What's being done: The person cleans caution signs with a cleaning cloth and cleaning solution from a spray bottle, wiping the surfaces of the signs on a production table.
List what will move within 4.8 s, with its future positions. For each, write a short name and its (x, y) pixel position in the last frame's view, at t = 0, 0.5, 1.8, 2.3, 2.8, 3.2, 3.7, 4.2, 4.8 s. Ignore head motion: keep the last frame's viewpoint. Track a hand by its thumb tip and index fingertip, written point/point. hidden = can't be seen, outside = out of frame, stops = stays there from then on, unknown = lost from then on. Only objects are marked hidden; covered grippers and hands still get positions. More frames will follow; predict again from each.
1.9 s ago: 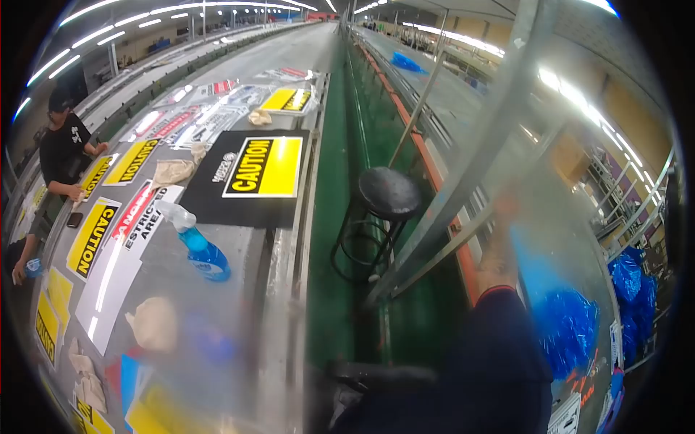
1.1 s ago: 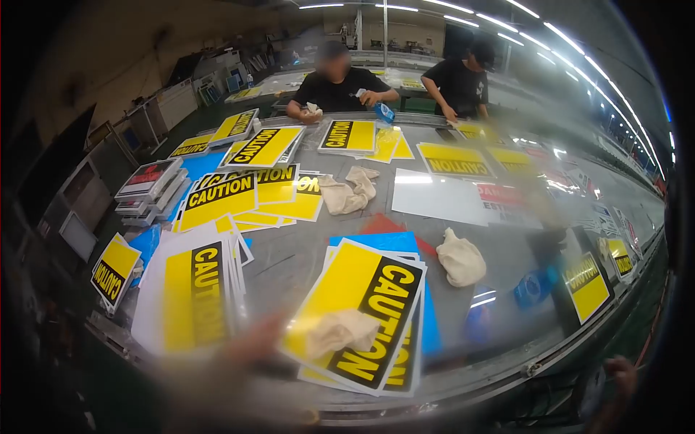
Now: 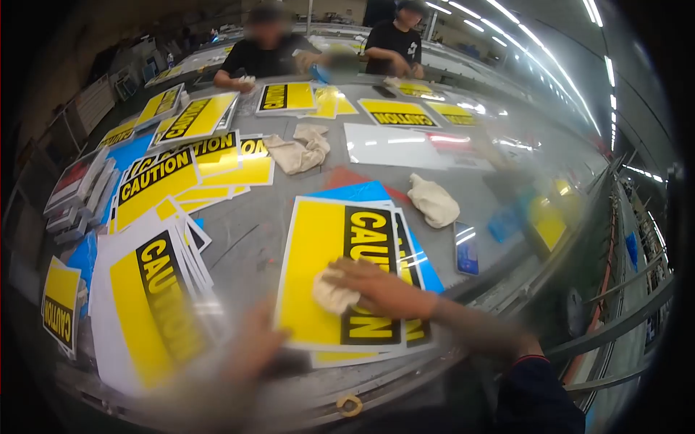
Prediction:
cream cleaning cloth: (337, 290) (349, 257) (348, 253) (356, 211) (365, 268) (361, 300) (354, 343) (346, 324) (359, 331)
yellow caution sign: (340, 271) (341, 273) (334, 273) (337, 275) (338, 274) (333, 270) (326, 264) (324, 258) (331, 267)
right hand: (355, 299)/(325, 277) (345, 293)/(341, 225) (355, 261)/(331, 251) (359, 229)/(349, 210) (375, 286)/(355, 268) unknown

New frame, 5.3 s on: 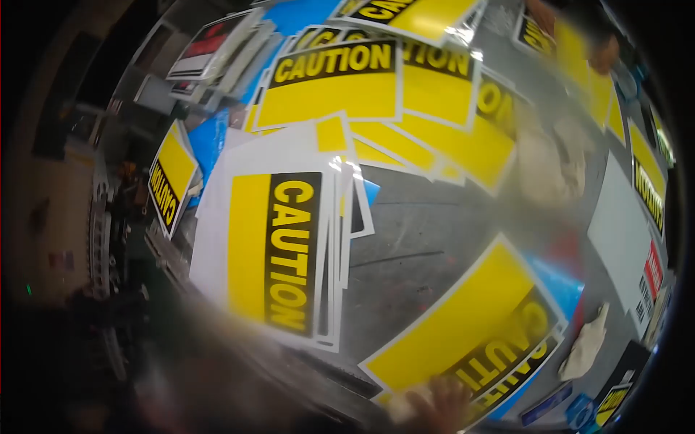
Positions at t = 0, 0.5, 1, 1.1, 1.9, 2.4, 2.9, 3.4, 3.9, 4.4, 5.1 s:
cream cleaning cloth: (410, 406) (417, 396) (411, 412) (416, 420) (430, 410) (421, 407) (487, 332) (456, 340) (484, 360) (481, 379) outside
yellow caution sign: (469, 336) (469, 336) (469, 336) (469, 336) (469, 336) (465, 336) (470, 337) (470, 341) (471, 341) (470, 350) (463, 362)
left hand: (273, 368)/(268, 361) (299, 376)/(299, 364) (268, 377)/(272, 366) (216, 344)/(218, 337) (253, 321)/(243, 297) (395, 378)/(394, 331) (402, 370)/(414, 324) (400, 369)/(415, 324) (401, 366)/(415, 323) (400, 365)/(414, 325) (402, 370)/(411, 328)
right hand: (409, 412)/(411, 392) (422, 409)/(410, 399) outside outside outside (418, 410)/(422, 400) (479, 349)/(484, 331) (468, 341)/(475, 317) (469, 375)/(474, 358) (479, 384)/(491, 363) outside/(413, 433)

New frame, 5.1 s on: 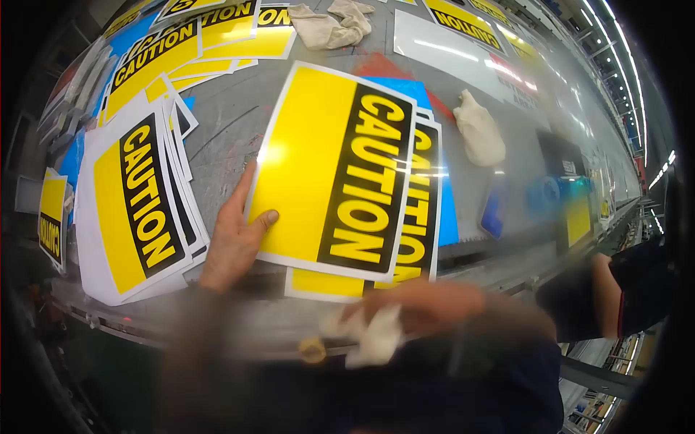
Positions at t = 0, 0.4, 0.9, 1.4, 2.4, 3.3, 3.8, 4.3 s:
cream cleaning cloth: (367, 332) (359, 293) (388, 326) (431, 269) (430, 259) (428, 221) (461, 215) (461, 215)
yellow caution sign: (333, 168) (333, 171) (341, 175) (131, 180) (137, 196) stops
yellow caution sign: (418, 217) (418, 217) (418, 217) (418, 217) (394, 189) (379, 181) (398, 174) (356, 164)
blue spray bottle: (548, 194) (548, 194) (548, 194) (548, 194) (548, 194) (548, 194) (548, 194) (568, 182)
left hand: (277, 214)/(256, 164) (272, 216)/(251, 165) (275, 218)/(252, 169) (102, 252)/(79, 222) (323, 224)/(283, 176) (283, 187)/(276, 169) (306, 268)/(287, 197) (283, 245)/(257, 199)
right hand: (384, 305)/(358, 288) (376, 290)/(352, 272) (401, 315)/(364, 299) (441, 270)/(440, 259) (444, 252)/(450, 214) (455, 203)/(437, 195) (507, 200)/(533, 177) (572, 162)/(569, 149)

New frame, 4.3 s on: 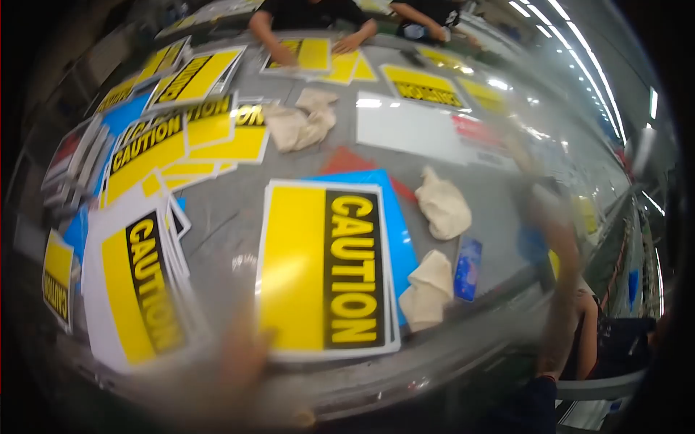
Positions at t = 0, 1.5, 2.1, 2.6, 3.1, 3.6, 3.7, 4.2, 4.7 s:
cream cleaning cloth: (427, 290) (427, 290) (427, 290) (427, 290) (427, 290) (427, 290) (427, 290) (442, 262) (342, 306)
yellow caution sign: (323, 267) (339, 268) (344, 262) (306, 267) (292, 278) (320, 276) (322, 277) (330, 266) (333, 271)
blue spray bottle: (534, 230) (519, 209) (507, 206) stops
smartphone: (468, 268) (468, 268) (468, 268) (476, 261) (328, 177) (215, 159) stops
left hand: (271, 333)/(246, 295) (272, 331)/(255, 290) (277, 328)/(256, 294) (276, 334)/(263, 292) (278, 334)/(273, 301) (275, 329)/(271, 314) (274, 331)/(269, 317) (278, 325)/(269, 314) (286, 329)/(276, 295)
right hand: (531, 215)/(528, 202) (545, 159)/(541, 159) (490, 251)/(513, 243) (469, 279)/(488, 261) (307, 213)/(323, 153) (221, 190)/(227, 149) (266, 211)/(266, 164) (445, 274)/(438, 248) (366, 316)/(334, 307)

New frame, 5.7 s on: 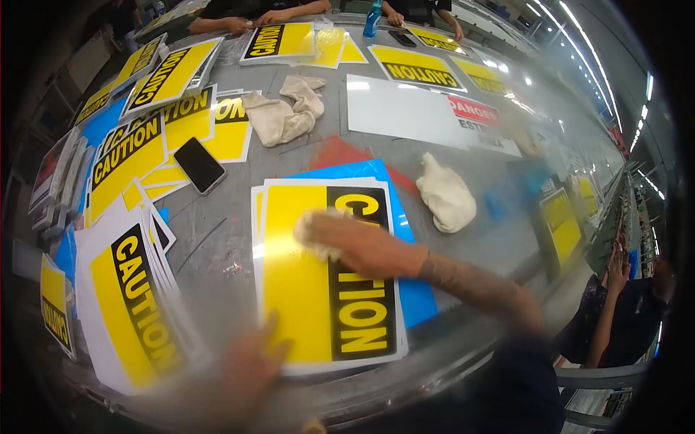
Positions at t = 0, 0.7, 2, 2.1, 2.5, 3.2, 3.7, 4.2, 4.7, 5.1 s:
cream cleaning cloth: (318, 233) (353, 268) (333, 348) (321, 355) (314, 291) (275, 355) (300, 345) (278, 327) (277, 308) (282, 335)
yellow caution sign: (329, 271) (321, 270) (320, 271) (319, 266) (314, 277) (332, 270) (327, 268) (310, 270) (317, 268) (323, 268)
left hand: (288, 347)/(273, 313) (287, 348)/(273, 315) (274, 356)/(255, 319) (271, 355)/(257, 321) (273, 358)/(262, 319) (275, 369)/(269, 328) (270, 366)/(272, 325) (267, 374)/(262, 325) (269, 366)/(263, 321) (269, 368)/(264, 321)
right hand: (342, 251)/(310, 237) (360, 299)/(335, 269) (353, 363)/(314, 352) (344, 366)/(304, 354) (335, 315)/(297, 293) (303, 371)/(265, 359) (318, 344)/(287, 329) (293, 361)/(255, 335) (289, 337)/(254, 316) (298, 354)/(262, 337)

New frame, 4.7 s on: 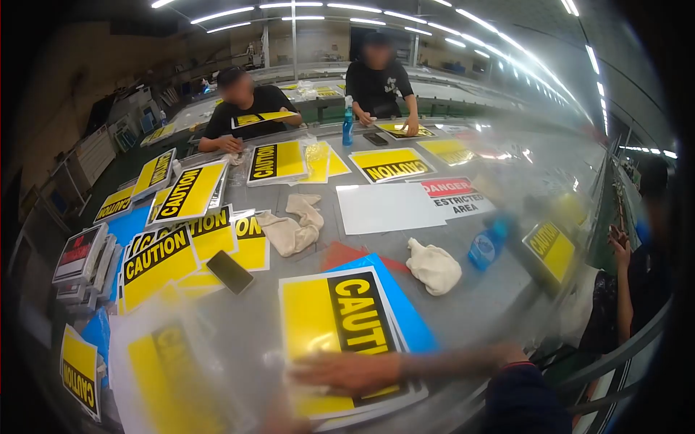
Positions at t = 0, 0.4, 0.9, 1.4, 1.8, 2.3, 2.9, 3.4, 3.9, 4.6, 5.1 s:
cream cleaning cloth: (311, 374) (317, 396) (334, 380) (334, 380) (334, 380) (334, 380) (322, 328) (292, 296) (319, 282) (357, 288) (369, 281)
right hand: (324, 394)/(293, 379) (333, 407)/(301, 395) (368, 371)/(328, 308) (429, 173)/(409, 161) (425, 150)/(404, 143) (424, 144)/(406, 132) (341, 342)/(313, 331) (302, 313)/(285, 299) (325, 313)/(307, 299) (364, 319)/(346, 304) (377, 297)/(366, 277)

